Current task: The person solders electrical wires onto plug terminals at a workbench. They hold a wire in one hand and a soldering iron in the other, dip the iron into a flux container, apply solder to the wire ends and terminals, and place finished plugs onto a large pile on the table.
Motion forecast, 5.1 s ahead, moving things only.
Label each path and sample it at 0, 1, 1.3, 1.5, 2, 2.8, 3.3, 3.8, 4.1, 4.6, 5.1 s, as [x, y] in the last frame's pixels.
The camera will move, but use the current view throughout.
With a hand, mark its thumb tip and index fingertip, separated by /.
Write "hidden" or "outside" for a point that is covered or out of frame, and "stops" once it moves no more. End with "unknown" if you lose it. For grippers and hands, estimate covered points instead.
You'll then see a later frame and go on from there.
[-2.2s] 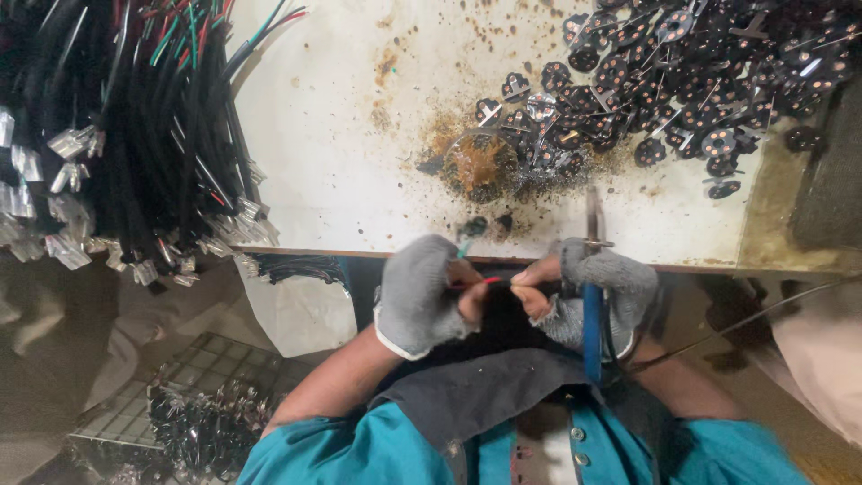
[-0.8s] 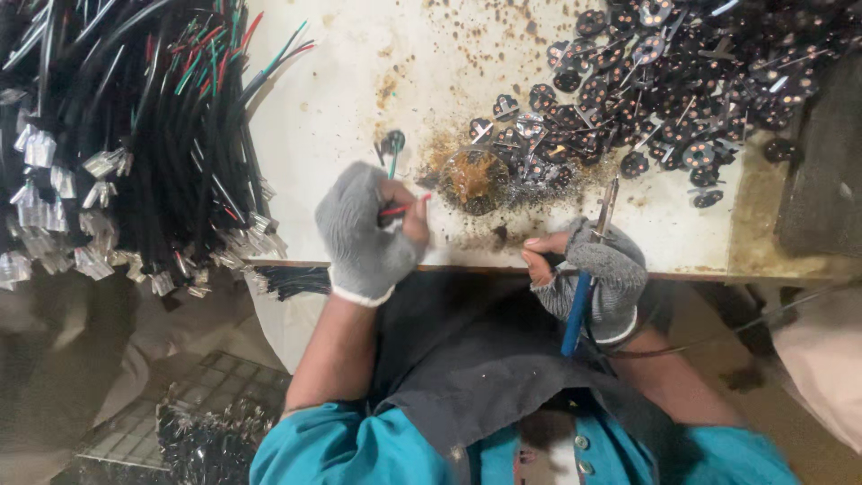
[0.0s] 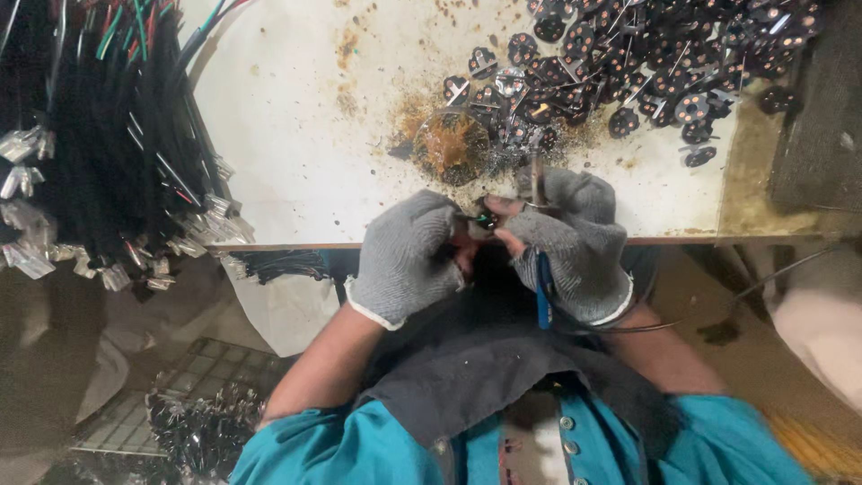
blue-handled soldering iron: [541, 242] [541, 237] [546, 282] [544, 279] [529, 270] [530, 277] [531, 279] [593, 237] [591, 166] [606, 162] [699, 125]
black cable with colored leads and attached round terminal: [467, 233] [472, 224] [469, 220] [465, 217] [459, 213] [460, 214] [462, 219] [462, 211] [463, 211] [464, 207] [470, 211]
left hand: [468, 255]/[459, 240] [474, 227]/[466, 219] [471, 224]/[462, 215] [469, 219]/[460, 212] [464, 225]/[459, 210] [464, 224]/[453, 213] [465, 218]/[454, 217] [463, 216]/[451, 213] [464, 220]/[453, 210] [466, 227]/[455, 216] [468, 221]/[459, 214]
right hand: [508, 224]/[505, 212] [505, 230]/[513, 221] [509, 290]/[518, 261] [521, 274]/[517, 256] [507, 281]/[516, 291] [529, 293]/[532, 289] [512, 289]/[527, 296] [534, 227]/[538, 225] [517, 169]/[559, 153] [538, 145]/[594, 131] [610, 136]/[654, 134]

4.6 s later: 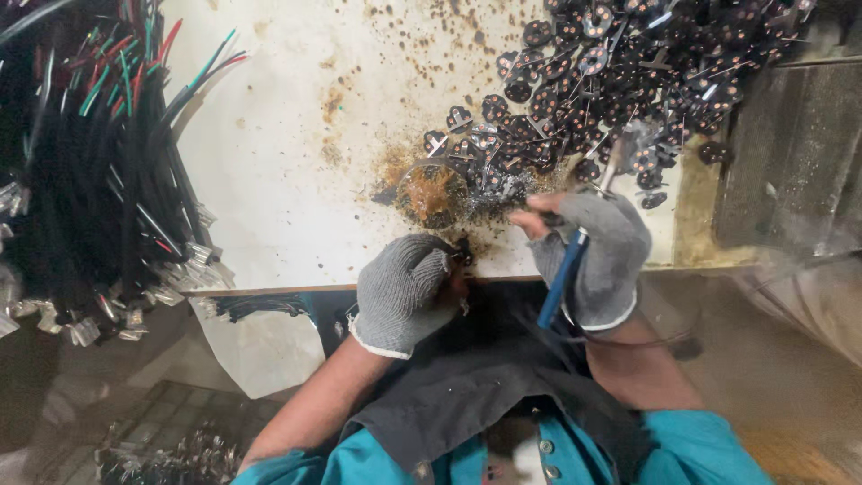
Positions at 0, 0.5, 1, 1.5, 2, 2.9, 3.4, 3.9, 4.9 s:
blue-handled soldering iron: [583, 232] [660, 196] [623, 259] [547, 256] [526, 290] [523, 283] [558, 277] [553, 257] [555, 302]
black cable with colored leads and attached round terminal: [453, 264] [458, 267] [458, 270] [456, 275] [453, 281] [418, 290] hidden hidden hidden
black cable with red and green leads: hidden hidden hidden hidden hidden hidden hidden [114, 189] [448, 323]
round black terminal disc with copper contacts: [586, 171] [588, 175] [557, 220] [511, 226] [507, 233] [510, 225] [504, 229] [498, 232] [493, 245]
left hand: [455, 282]/[445, 274] [457, 277]/[448, 271] [456, 279]/[448, 269] [455, 281]/[448, 272] [454, 288]/[446, 277] [401, 315]/[396, 281] [502, 247]/[515, 186] [147, 189]/[117, 168] [460, 356]/[457, 305]
right hand: [521, 212]/[573, 207] [584, 201]/[622, 202] [559, 231]/[572, 233] [523, 238]/[526, 233] [491, 287]/[510, 266] [491, 280]/[477, 265] [537, 263]/[528, 255] [512, 251]/[525, 252] [490, 305]/[490, 302]

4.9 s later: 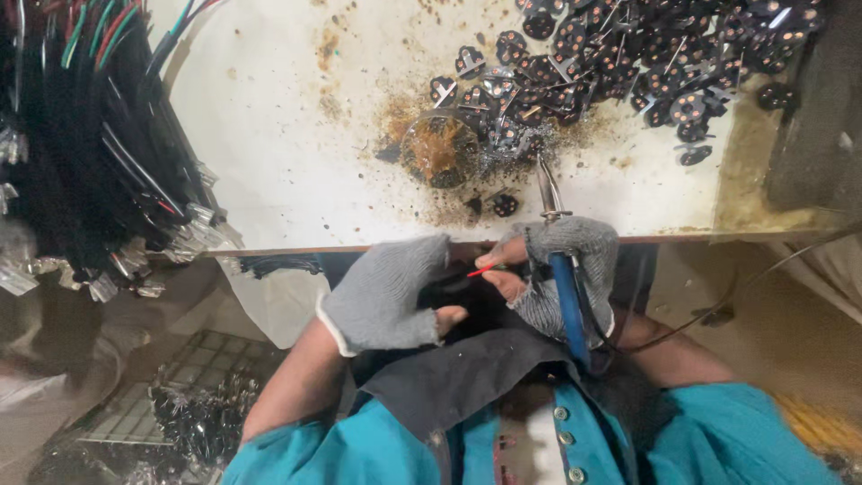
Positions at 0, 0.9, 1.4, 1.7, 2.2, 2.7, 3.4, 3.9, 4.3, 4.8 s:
blue-handled soldering iron: [563, 264] [569, 251] [568, 241] [570, 243] [573, 250] [570, 236] [565, 252] [567, 213] [560, 220] [599, 257]
black cable with red and green leads: [448, 284] [452, 268] [455, 257] [459, 258] [456, 253] [458, 256] [460, 267] [364, 163] [367, 156] [456, 244]
round black terminal disc with copper contacts: [504, 205] [504, 205] [504, 205] [504, 205] [504, 205] [504, 205] [504, 205] [505, 191] [510, 199] [487, 214]
left hand: [460, 318]/[459, 266] [476, 286]/[469, 261] [469, 268]/[462, 254] [472, 267]/[466, 259] [467, 254]/[458, 250] [471, 263]/[459, 251] [475, 270]/[464, 261] [397, 151]/[382, 162] [397, 148]/[383, 155] [470, 247]/[461, 243]
right hand: [493, 266]/[492, 262] [492, 263]/[499, 253] [490, 255]/[499, 249] [496, 258]/[501, 249] [495, 258]/[498, 248] [493, 248]/[501, 238] [492, 261]/[498, 247] [503, 209]/[528, 205] [499, 213]/[521, 212] [547, 287]/[538, 234]

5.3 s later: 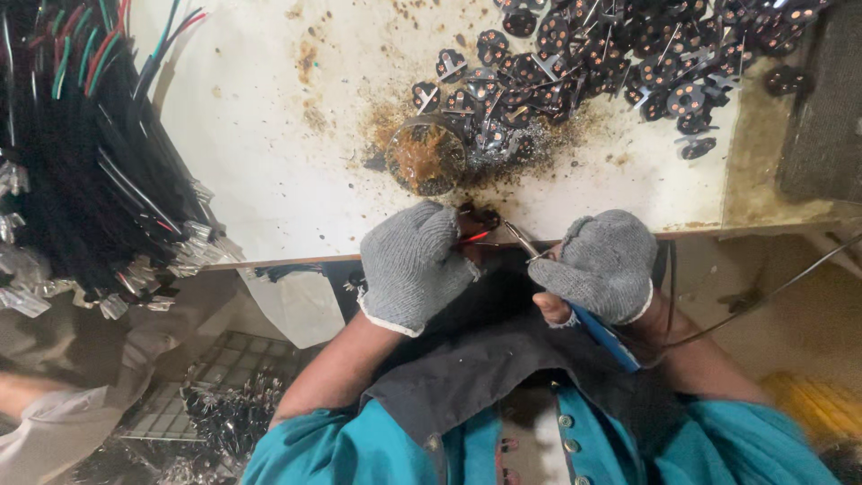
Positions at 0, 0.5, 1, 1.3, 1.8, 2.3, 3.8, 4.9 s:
blue-handled soldering iron: [567, 294] [546, 279] [546, 278] [560, 290] [547, 284] [547, 283] [550, 250] [549, 273]
black cable with red and green leads: [465, 241] [466, 238] [465, 237] [466, 240] [465, 237] [465, 236] [459, 241] [439, 274]
round black terminal disc with copper contacts: [488, 220] [488, 220] [488, 220] [488, 220] [488, 220] [488, 220] [482, 219] [440, 224]
left hand: [474, 252]/[459, 233] [470, 249]/[449, 236] [469, 253]/[448, 239] [469, 255]/[454, 235] [467, 248]/[445, 239] [466, 246]/[447, 236] [465, 254]/[448, 240] [460, 279]/[444, 277]
right hand: [536, 304]/[542, 283] [527, 284]/[537, 290] [526, 276]/[546, 298] [542, 287]/[530, 273] [527, 288]/[547, 300] [538, 265]/[550, 286] [482, 261]/[491, 232] [479, 273]/[483, 263]

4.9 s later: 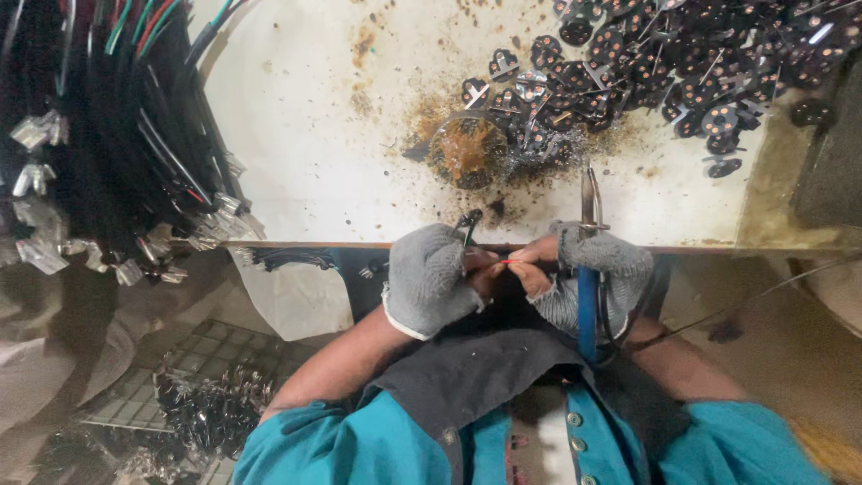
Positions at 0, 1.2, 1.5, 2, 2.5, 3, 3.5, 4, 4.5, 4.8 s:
blue-handled soldering iron: [589, 268] [604, 225] [609, 231] [602, 240] [610, 276] [570, 252] [573, 241] [582, 286] [553, 277] [552, 275]
black cable with red and green leads: [478, 261] [396, 134] [405, 136] [393, 144] [500, 276] [501, 244] [503, 227] [499, 232] [494, 227] [494, 226]
round black terminal disc with copper contacts: [470, 218] [397, 86] [403, 87] [392, 95] [522, 240] [518, 226] [511, 216] [511, 220] [507, 215] [505, 216]
left hand: [497, 268]/[483, 264] [425, 134]/[413, 135] [434, 137]/[420, 140] [429, 144]/[411, 148] [512, 299]/[496, 292] [507, 259]/[499, 243] [497, 237]/[488, 225] [498, 250]/[493, 226] [497, 240]/[488, 227] [499, 231]/[496, 217]
right hand: [519, 263]/[523, 254] [541, 210]/[547, 203] [543, 212]/[550, 208] [566, 208]/[561, 195] [543, 276]/[540, 230] [537, 241]/[536, 239] [526, 228]/[543, 230] [533, 297]/[541, 248] [532, 282]/[542, 298] [530, 280]/[548, 295]

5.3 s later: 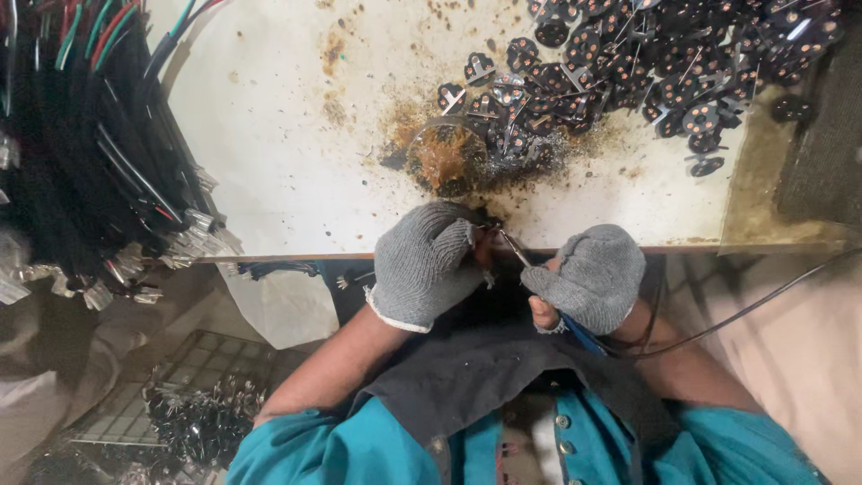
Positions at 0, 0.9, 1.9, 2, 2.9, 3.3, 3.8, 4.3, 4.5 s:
blue-handled soldering iron: [550, 292] [544, 290] [558, 250] [554, 248] [556, 250] [552, 259] [552, 246] [573, 269] [634, 245]
black cable with red and green leads: [481, 238] [481, 236] [479, 239] [479, 236] [476, 237] [473, 241] [422, 262] hidden hidden
round black terminal disc with copper contacts: [493, 226] [491, 223] [489, 226] [487, 221] [483, 222] [484, 227] [477, 220] hidden hidden
left hand: [484, 246]/[474, 236] [483, 239]/[475, 230] [479, 253]/[475, 234] [478, 253]/[474, 236] [474, 249]/[471, 229] [473, 246]/[466, 244] [402, 292]/[400, 259] [435, 79]/outside [485, 341]/[466, 319]
right hand: [534, 293]/[530, 279] [534, 298]/[527, 281] [523, 245]/[515, 228] [520, 246]/[510, 226] [509, 242]/[500, 226] [506, 241]/[495, 224] [502, 239]/[495, 220] [526, 242]/[528, 224] [548, 231]/[551, 214]

